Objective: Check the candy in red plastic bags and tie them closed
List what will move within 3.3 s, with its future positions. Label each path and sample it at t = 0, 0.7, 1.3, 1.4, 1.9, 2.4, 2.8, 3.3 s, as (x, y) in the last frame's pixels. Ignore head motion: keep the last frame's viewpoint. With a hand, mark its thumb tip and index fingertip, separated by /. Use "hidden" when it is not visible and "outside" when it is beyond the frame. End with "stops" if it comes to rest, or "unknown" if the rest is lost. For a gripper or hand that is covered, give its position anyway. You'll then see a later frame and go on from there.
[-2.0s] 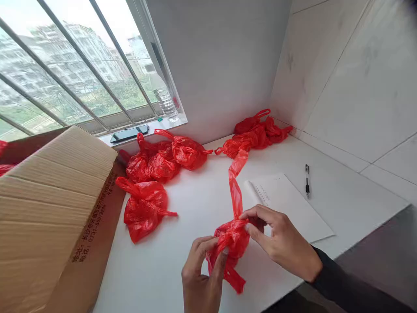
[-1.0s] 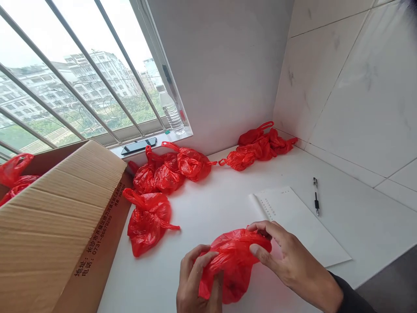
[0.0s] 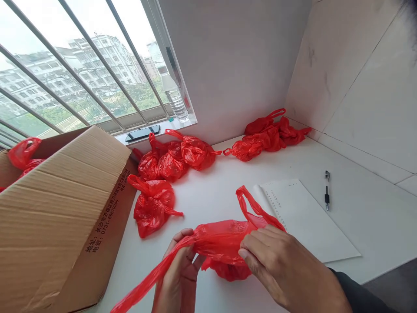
red plastic candy bag with long handles: (226, 250) (223, 266) (222, 270) (221, 271) (222, 274) (226, 277) (226, 276) (223, 277)
right hand: (246, 250)/(253, 270) (249, 252)/(237, 245) (253, 262)/(231, 245) (251, 258)/(235, 247) (234, 243)/(233, 248) (245, 265)/(228, 260) (244, 266)/(232, 266) (239, 264)/(231, 256)

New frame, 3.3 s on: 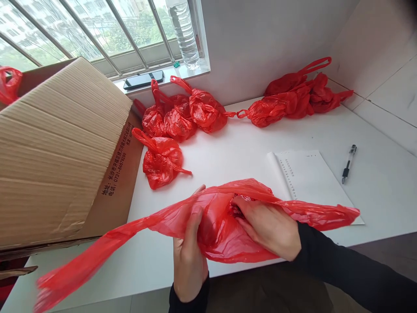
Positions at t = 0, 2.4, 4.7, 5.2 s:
red plastic candy bag with long handles: (228, 224) (234, 216) (255, 237) (284, 225)
left hand: (199, 205)/(197, 193) (203, 200)/(200, 199) (187, 247)/(195, 226) (165, 167)/(180, 194)
right hand: (242, 216)/(234, 210) (247, 268)/(254, 283) unknown

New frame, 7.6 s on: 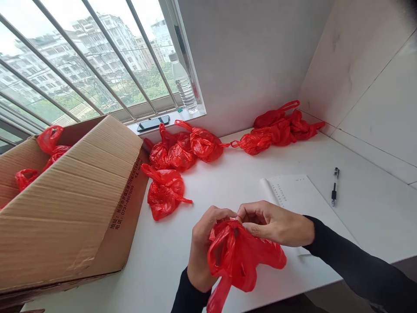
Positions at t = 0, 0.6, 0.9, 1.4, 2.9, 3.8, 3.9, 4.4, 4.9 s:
red plastic candy bag with long handles: (246, 252) (246, 258) (246, 253) (237, 237) (187, 181) stops
red plastic candy bag with looped handles: (254, 142) (254, 142) (254, 142) (254, 142) (254, 142) (246, 145) (245, 146) (242, 165) (234, 196)
small crumpled red plastic bag: (272, 135) (272, 135) (272, 135) (272, 135) (272, 135) (272, 135) (272, 135) (258, 147) (258, 149)
left hand: (236, 230)/(237, 226) (241, 243)/(241, 236) (228, 234)/(238, 229) (197, 227)/(204, 232) (190, 171)/(184, 165) (192, 174)/(188, 166) (194, 173)/(187, 161) (205, 184)/(198, 169) (220, 196)/(219, 184)
right hand: (238, 227)/(241, 232) (237, 231)/(242, 231) (242, 219)/(240, 219) (264, 209)/(264, 217) (242, 233)/(236, 217) (251, 151)/(250, 148) (253, 152)/(251, 150) (251, 173)/(246, 173) (241, 216)/(233, 215)

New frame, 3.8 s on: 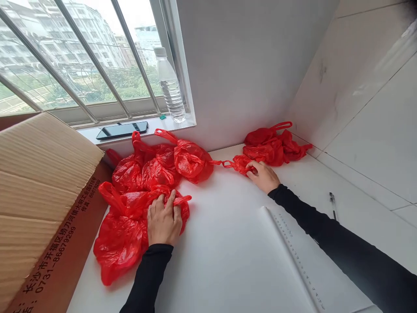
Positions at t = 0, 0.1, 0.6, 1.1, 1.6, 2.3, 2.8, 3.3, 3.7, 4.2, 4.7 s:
red plastic candy bag with long handles: (171, 209) (170, 211) (171, 221) stops
red plastic candy bag with looped handles: (244, 165) (244, 167) (246, 194) (244, 250) (247, 260) (269, 306) (261, 307) outside outside outside outside
small crumpled red plastic bag: (261, 153) (261, 153) (257, 168) (266, 175) (263, 173) (265, 164) stops
left hand: (176, 202)/(172, 189) (180, 202)/(170, 184) (196, 220)/(188, 198) (221, 243)/(217, 222) (230, 263)/(232, 253) (226, 276)/(231, 272) (229, 299)/(214, 269) (208, 296)/(208, 282) (202, 298)/(203, 286) (196, 295)/(192, 299) (228, 302)/outside
right hand: (249, 172)/(247, 168) (251, 173)/(249, 171) (255, 203)/(248, 202) (253, 277)/(241, 276) (248, 189)/(246, 182) (268, 254)/(264, 264) (265, 292)/(257, 271) (290, 270)/(282, 261) (291, 250)/(286, 253) (293, 253)/(293, 258) outside

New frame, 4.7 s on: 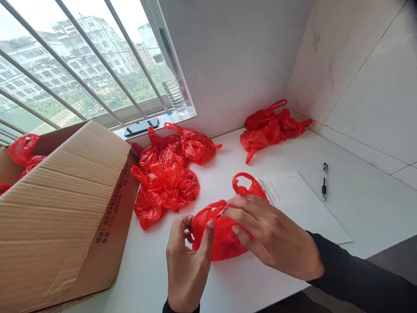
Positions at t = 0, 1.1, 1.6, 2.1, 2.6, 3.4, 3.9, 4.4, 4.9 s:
red plastic candy bag with looped handles: (223, 232) (231, 238) (233, 240) (232, 238) (231, 240) (230, 241) (232, 238) stops
left hand: (211, 221)/(202, 228) (177, 239)/(182, 227) (183, 246)/(188, 233) (197, 247)/(196, 238) (201, 245)/(200, 229) (201, 244)/(198, 224) (202, 247)/(202, 229) (201, 246)/(201, 233) (205, 244)/(207, 239)
right hand: (240, 227)/(222, 219) (269, 232)/(251, 236) (254, 223)/(254, 231) (263, 216)/(250, 214) (250, 224)/(243, 222) (245, 230)/(245, 231) (234, 232)/(239, 236) unknown

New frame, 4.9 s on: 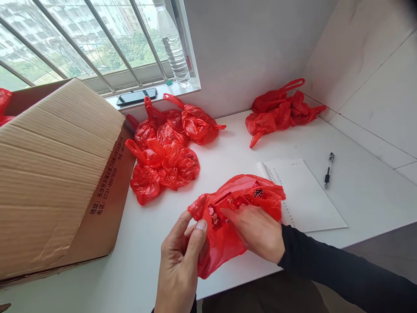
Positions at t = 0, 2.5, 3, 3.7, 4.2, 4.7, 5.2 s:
red plastic candy bag with looped handles: (231, 219) (252, 240) (249, 240) (245, 241) (248, 248) (238, 242) (232, 223)
right hand: (242, 229)/(225, 219) (265, 212)/(260, 203) unknown

